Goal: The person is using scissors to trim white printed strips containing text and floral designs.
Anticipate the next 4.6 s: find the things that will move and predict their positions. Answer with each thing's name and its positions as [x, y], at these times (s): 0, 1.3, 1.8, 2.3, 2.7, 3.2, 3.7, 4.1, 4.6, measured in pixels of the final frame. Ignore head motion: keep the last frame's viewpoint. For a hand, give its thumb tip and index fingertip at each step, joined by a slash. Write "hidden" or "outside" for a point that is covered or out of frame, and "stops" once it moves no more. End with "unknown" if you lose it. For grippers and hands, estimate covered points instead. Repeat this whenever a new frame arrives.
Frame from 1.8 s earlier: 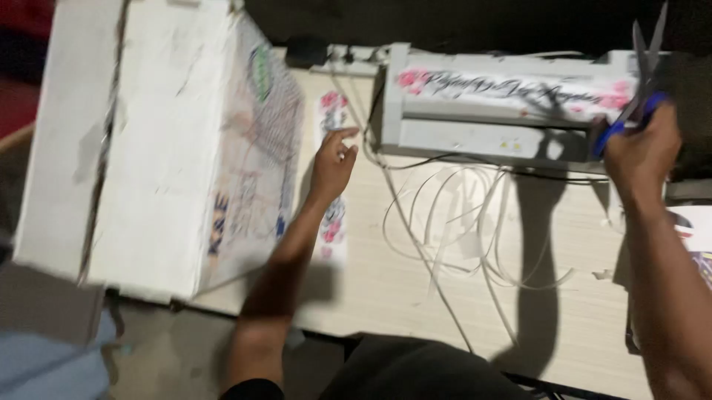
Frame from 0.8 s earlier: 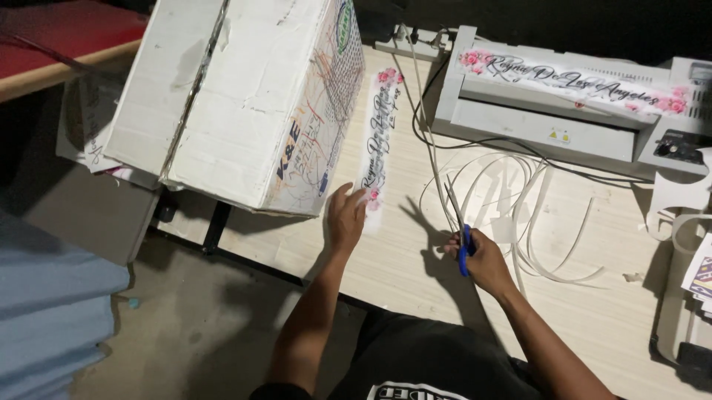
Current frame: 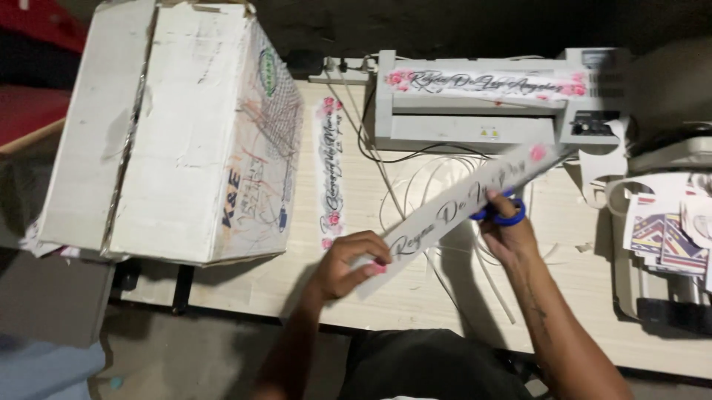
blue-handled scissors: [514, 196] [508, 190] [478, 234] [461, 232] [464, 229] [470, 226] [473, 225] [516, 192] [462, 238]
floral strip reading Reyna De La Paz: [456, 213] [441, 203] [417, 171] [418, 172] [425, 171] [432, 173] [431, 171] [454, 189] [440, 152]
left hand: [377, 268]/[387, 263] [468, 209]/[466, 193] [437, 170]/[444, 167] [443, 171]/[445, 167] [446, 170]/[451, 165] [453, 176]/[455, 172] [455, 175]/[458, 171] [465, 206]/[475, 199] [442, 173]/[445, 154]
right hand: [491, 194]/[492, 188] [469, 213]/[470, 214] [453, 256]/[454, 247] [440, 254]/[442, 254] [446, 251]/[447, 257] [449, 248]/[451, 254] [450, 246]/[454, 254] [480, 219]/[480, 218] [443, 259]/[444, 257]

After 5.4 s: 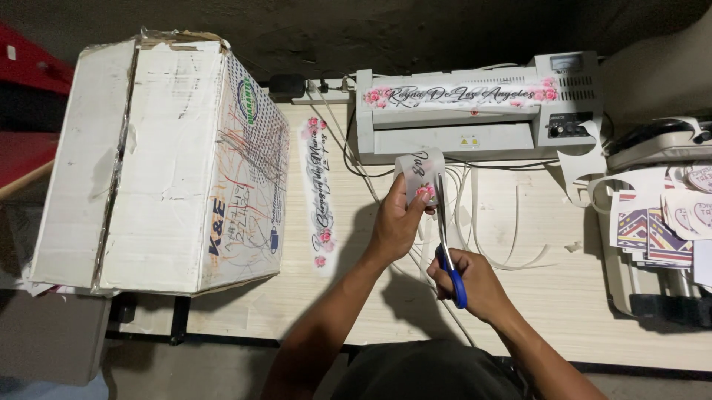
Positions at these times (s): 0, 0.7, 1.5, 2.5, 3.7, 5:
blue-handled scissors: [444, 244] [448, 238] [452, 241] [458, 242] [460, 239] [466, 232]
floral strip reading Reyna De La Paz: [419, 173] [427, 176] [432, 184] [438, 188] [441, 187] [447, 203]
left hand: [429, 192]/[431, 174] [435, 205]/[433, 177] [429, 214]/[429, 163] [423, 195]/[424, 158] [438, 224]/[446, 177] [440, 221]/[450, 177]
right hand: [430, 269]/[433, 277] [430, 260]/[436, 269] [433, 264]/[435, 269] [437, 261]/[437, 265] [442, 263]/[436, 250] [445, 250]/[437, 240]

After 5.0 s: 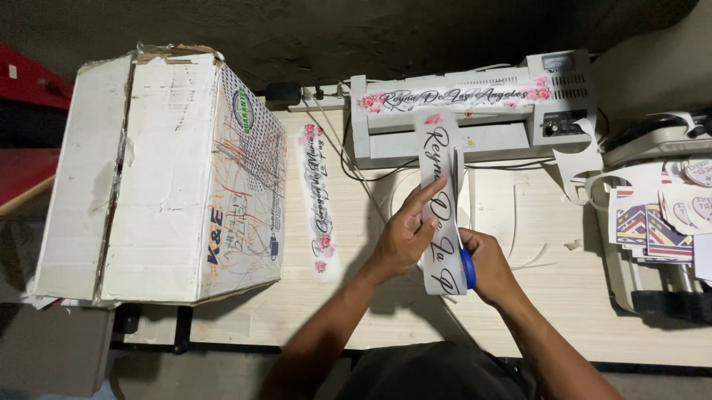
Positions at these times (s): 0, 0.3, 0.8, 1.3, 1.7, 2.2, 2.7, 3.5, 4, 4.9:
blue-handled scissors: [462, 233] [456, 230] [452, 210] [456, 212] [455, 234] [459, 229] [464, 222] [470, 214] [531, 187] [450, 245]
floral strip reading Reyna De La Paz: [441, 206] [437, 210] [438, 216] [444, 221] [434, 226] [440, 229] [448, 229] [444, 225] [446, 212] [395, 186]
left hand: [434, 223]/[443, 180] [423, 198]/[427, 163] [426, 197]/[434, 149] [432, 209]/[441, 161] [430, 199]/[434, 158] [432, 202]/[437, 159] [439, 214]/[445, 172] [440, 222]/[447, 183] [430, 224]/[427, 229] [423, 185]/[418, 161]
right hand: [442, 252]/[434, 243] [442, 256]/[437, 255] [438, 268]/[436, 261] [440, 259]/[436, 251] [437, 262]/[433, 252] [440, 254]/[432, 242] [444, 246]/[438, 237] [451, 240]/[450, 235] [486, 217]/[487, 217] [430, 271]/[433, 267]

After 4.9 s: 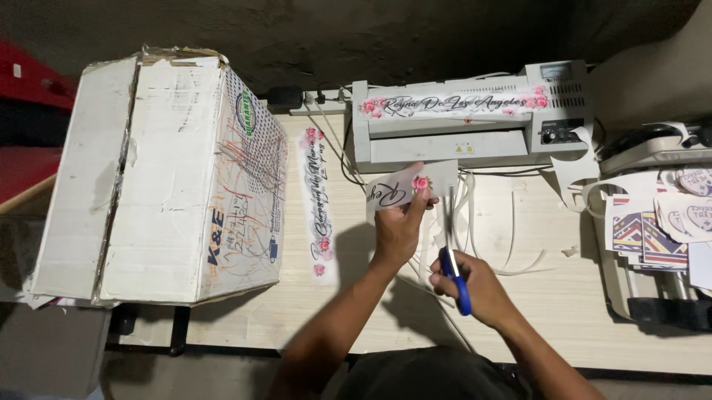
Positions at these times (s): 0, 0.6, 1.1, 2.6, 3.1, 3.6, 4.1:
floral strip reading Reyna De La Paz: [398, 191] [404, 198] [406, 199] [417, 175] [420, 174] [420, 175] [431, 181]
left hand: [425, 191]/[421, 167] [438, 198]/[434, 174] [443, 198]/[441, 176] [427, 194]/[428, 173] [431, 195]/[433, 178] [429, 196]/[428, 171] [438, 208]/[432, 174]

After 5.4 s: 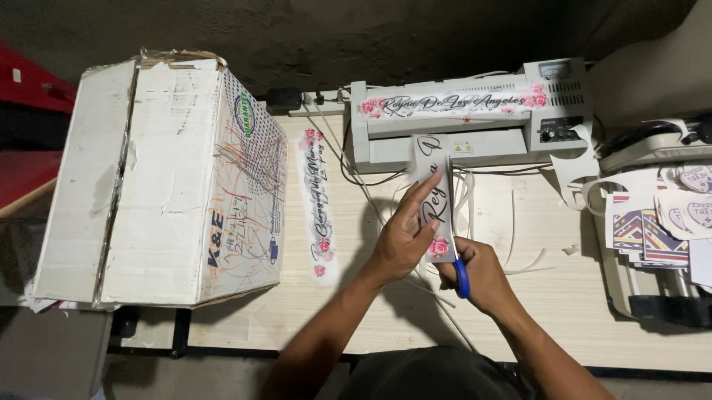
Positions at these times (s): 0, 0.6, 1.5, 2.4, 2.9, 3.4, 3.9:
blue-handled scissors: [455, 238] [454, 243] [462, 237] [462, 227] [462, 215] [456, 240] [461, 230]
floral strip reading Reyna De La Paz: [434, 183] [436, 182] [443, 187] [444, 199] [447, 203] [435, 214] [446, 221]
left hand: [437, 226]/[437, 176] [430, 203]/[431, 153] [442, 229]/[441, 179] [436, 212]/[445, 162] [442, 227]/[449, 177] [431, 184]/[439, 155] [437, 202]/[445, 153]

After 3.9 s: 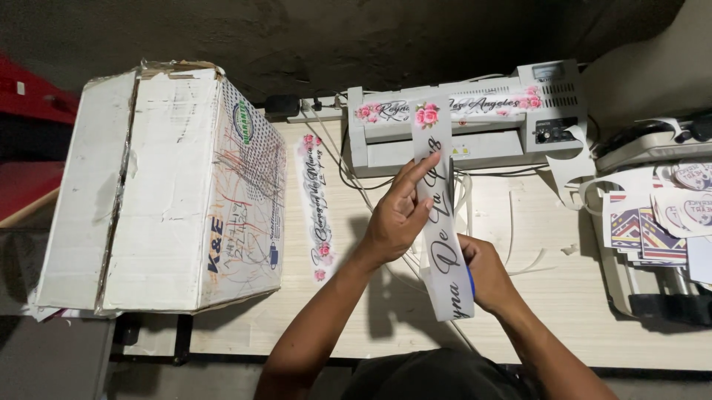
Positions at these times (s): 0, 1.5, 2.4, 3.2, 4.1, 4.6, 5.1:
blue-handled scissors: [457, 231] [466, 224] [583, 169] [555, 88] [411, 242] [402, 259] [395, 250]
floral strip reading Reyna De La Paz: [441, 222] [448, 230] [454, 227] [439, 105] [428, 107] stops
floral strip reading Corazon de Maria: [317, 200] [317, 200] [317, 200] [317, 200] [317, 200] [317, 200] [282, 211]
left hand: [431, 204]/[438, 155] [442, 243]/[452, 199] [397, 269]/[400, 252] [368, 118]/[359, 105] [314, 271]/[299, 253] [315, 271]/[304, 256] [318, 258]/[317, 251]
right hand: [436, 265]/[431, 256] [445, 252]/[442, 238] [539, 191]/[545, 192] [528, 100]/[530, 104] [404, 254]/[406, 252] [394, 281]/[400, 272] [380, 269]/[385, 267]

